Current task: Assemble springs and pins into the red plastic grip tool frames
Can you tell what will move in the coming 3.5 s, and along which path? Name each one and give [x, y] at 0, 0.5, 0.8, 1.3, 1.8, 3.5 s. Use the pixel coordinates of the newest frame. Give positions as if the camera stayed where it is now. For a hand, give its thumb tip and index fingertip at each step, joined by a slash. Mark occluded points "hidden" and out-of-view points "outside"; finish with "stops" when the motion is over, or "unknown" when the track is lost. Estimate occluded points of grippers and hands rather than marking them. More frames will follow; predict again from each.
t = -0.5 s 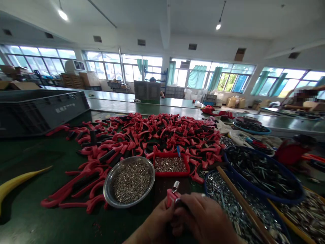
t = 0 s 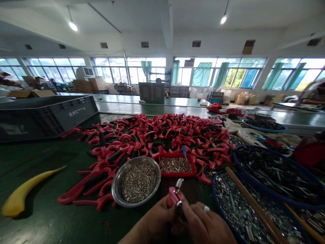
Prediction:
red plastic grip frame with straight head: [174, 199] [176, 196] [175, 192] [178, 193] [183, 207] [177, 203]
wooden-handled hammer: [252, 203] [252, 203] [252, 203] [252, 203] [252, 203] [252, 194]
small metal coil spring: [179, 184] [177, 187] [175, 183] [178, 183] [190, 195] [189, 203]
right hand: [188, 218]/[180, 208] [186, 194]/[188, 200] [184, 194]/[186, 195] [190, 192]/[188, 208] [192, 203]/[187, 200] [259, 217]/[253, 204]

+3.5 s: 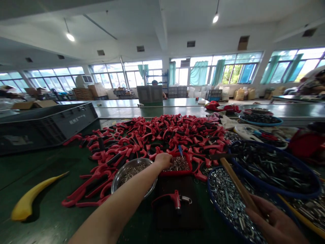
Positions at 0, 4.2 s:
red plastic grip frame with straight head: [175, 199] [183, 200]
wooden-handled hammer: [238, 184] [228, 169]
small metal coil spring: [186, 199] [191, 188]
left hand: [173, 161]/[172, 158] [128, 149]/[129, 148]
right hand: [248, 206]/[245, 195] [185, 184]/[183, 188]

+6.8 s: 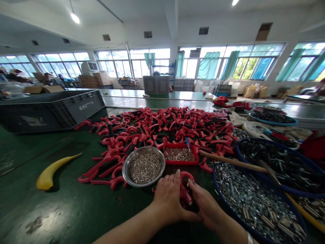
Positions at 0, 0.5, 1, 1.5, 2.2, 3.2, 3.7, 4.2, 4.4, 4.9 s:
red plastic grip frame with straight head: [185, 197] [185, 194] [184, 194] [184, 194] [184, 193] [185, 194] [187, 192] [181, 186] [180, 185] [178, 185]
red plastic handle with curved jaw: [183, 178] [187, 178] [182, 180] [182, 180] [184, 179] [185, 179] [189, 185] [187, 201] [186, 198] [185, 198]
small metal coil spring: [190, 194] [192, 186] [192, 187] [192, 187] [191, 188] [192, 188] [194, 191] [191, 185] [190, 184] [187, 184]
left hand: [200, 218]/[180, 171] [195, 218]/[186, 173] [175, 154]/[174, 151] [176, 154]/[176, 153] [187, 179]/[182, 179] [191, 219]/[186, 180] [194, 207]/[187, 189] [181, 172]/[177, 180] [179, 176]/[179, 172] [175, 179]/[180, 176]
right hand: [187, 179]/[181, 180] [184, 155]/[185, 152] [182, 152]/[183, 150] [200, 180]/[198, 184] [197, 183]/[195, 186] [214, 199]/[194, 183] [207, 195]/[196, 186] [194, 185]/[194, 187] [194, 184]/[194, 186] [194, 181]/[195, 183]

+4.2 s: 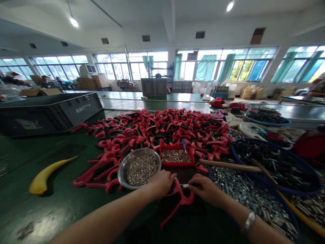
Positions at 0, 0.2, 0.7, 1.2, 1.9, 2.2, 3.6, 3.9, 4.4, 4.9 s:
red plastic grip frame with straight head: [177, 187] [176, 186] [174, 187] [173, 188] [173, 188] [173, 188] [170, 186] [170, 186] [169, 186] [170, 190]
small metal coil spring: [186, 186] [185, 185] [182, 185] [182, 185] stops
left hand: [176, 173]/[173, 181] [175, 177]/[175, 173] [170, 181]/[175, 177] [144, 174]/[143, 173] [142, 171]/[143, 170] [144, 168]/[146, 168] [164, 188]/[169, 188] [164, 188]/[169, 187] [164, 188]/[170, 187] [171, 186]/[173, 183]
right hand: [189, 186]/[189, 188] [189, 185]/[189, 187] [189, 182]/[190, 184] [151, 169]/[152, 166] [148, 167]/[149, 167] [171, 168]/[168, 168] [188, 181]/[188, 181] [189, 181]/[189, 180] [189, 183]/[186, 184] [189, 181]/[188, 176]

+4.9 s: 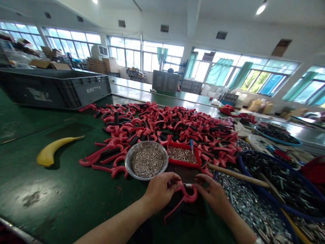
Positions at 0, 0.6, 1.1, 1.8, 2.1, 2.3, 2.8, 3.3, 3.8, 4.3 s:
red plastic handle with curved jaw: [184, 199] [184, 199] [184, 199] [184, 198] [186, 199] [186, 199] [185, 199] [183, 199] [181, 199] [178, 203]
left hand: [180, 185]/[182, 181] [189, 185]/[184, 183] [185, 178]/[182, 180] [184, 184]/[186, 186] [183, 189]/[191, 184] [182, 189]/[192, 183] [181, 194]/[195, 184] [177, 190]/[180, 189] [176, 189]/[178, 189] [175, 192]/[178, 191]
right hand: [197, 183]/[196, 178] [187, 188]/[186, 189] [191, 188]/[190, 188] [194, 192]/[191, 189] [196, 194]/[193, 188] [197, 194]/[194, 189] [196, 194]/[190, 187] [188, 191]/[185, 183] [185, 191]/[183, 191] [188, 202]/[179, 192]

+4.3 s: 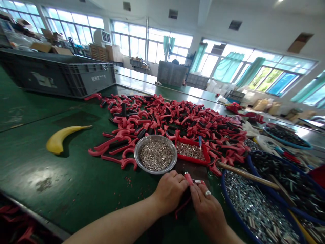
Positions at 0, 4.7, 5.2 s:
red plastic grip frame with straight head: [188, 180] [111, 181] hidden
red plastic handle with curved jaw: [189, 199] [123, 167] hidden
small metal coil spring: [198, 182] [116, 171] hidden
left hand: [186, 187]/[189, 186] [126, 175]/[118, 171] [176, 136]/[173, 134]

